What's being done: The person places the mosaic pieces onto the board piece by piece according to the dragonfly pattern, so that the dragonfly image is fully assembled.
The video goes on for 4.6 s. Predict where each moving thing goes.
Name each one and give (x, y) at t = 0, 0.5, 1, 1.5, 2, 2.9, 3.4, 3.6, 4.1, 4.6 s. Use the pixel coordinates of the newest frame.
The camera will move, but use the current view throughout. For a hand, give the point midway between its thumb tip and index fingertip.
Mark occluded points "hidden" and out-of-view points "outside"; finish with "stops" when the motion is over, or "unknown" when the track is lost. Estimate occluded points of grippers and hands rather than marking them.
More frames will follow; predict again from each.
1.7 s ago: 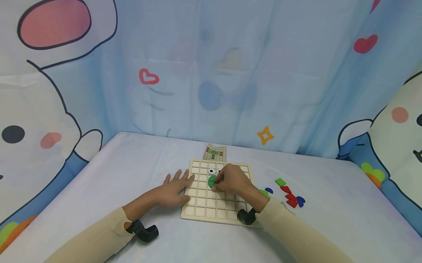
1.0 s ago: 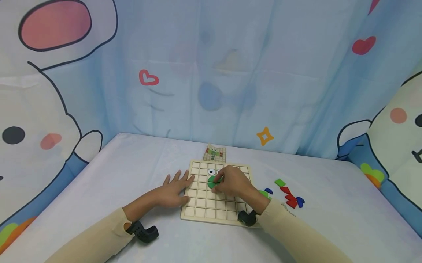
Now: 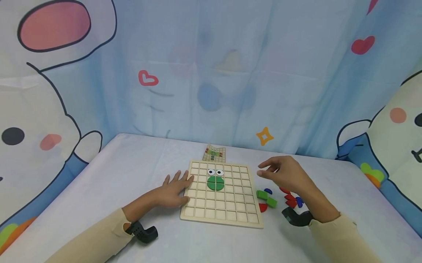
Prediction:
light green square piece: (262, 194) (262, 194) (262, 194) (263, 193) (263, 190) (260, 188) (242, 184) (235, 181) (230, 180) (228, 181)
right hand: (268, 170) (271, 186) (272, 193) (272, 194) (272, 191) (269, 188) (252, 184) (246, 181) (240, 179) (240, 180)

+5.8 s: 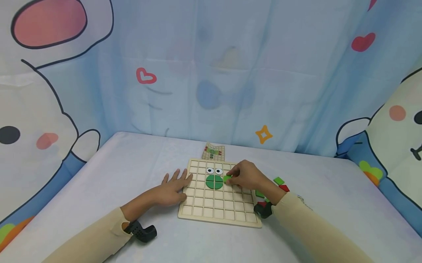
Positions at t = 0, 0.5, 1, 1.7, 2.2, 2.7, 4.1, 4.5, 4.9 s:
right hand: (238, 178) (238, 178) (239, 178) (238, 179) (239, 179) (249, 173) (272, 194) stops

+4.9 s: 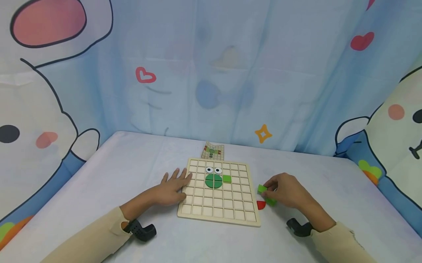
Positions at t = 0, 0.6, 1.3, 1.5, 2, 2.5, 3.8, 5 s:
light green square piece: (262, 189) (263, 189) (260, 185) (253, 184) (230, 186) stops
right hand: (273, 191) (274, 189) (272, 184) (266, 183) (242, 183) (239, 184) (239, 185) (295, 177)

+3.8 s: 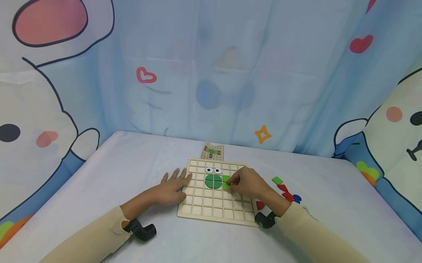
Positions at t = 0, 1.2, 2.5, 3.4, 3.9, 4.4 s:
right hand: (239, 186) (294, 178) (289, 185) (292, 187) (294, 187) (298, 191)

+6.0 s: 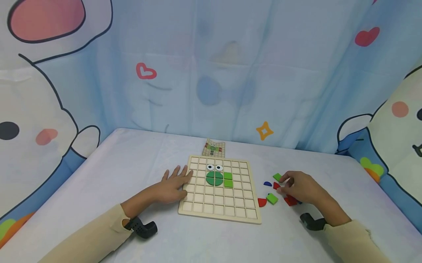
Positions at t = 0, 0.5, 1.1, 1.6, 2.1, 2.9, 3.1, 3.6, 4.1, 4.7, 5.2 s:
red quarter-circle piece: (276, 186) (277, 185) (278, 182) (278, 180) (262, 177) (236, 174) stops
right hand: (290, 187) (285, 186) (286, 183) (284, 181) (269, 178) (244, 175) (245, 175) stops

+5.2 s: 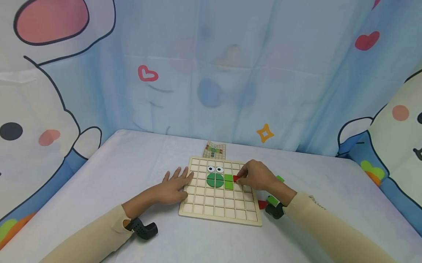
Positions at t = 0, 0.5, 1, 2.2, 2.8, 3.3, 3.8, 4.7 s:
right hand: (249, 179) (248, 179) (249, 180) (292, 196) (279, 199) (271, 202) (270, 202) (275, 206)

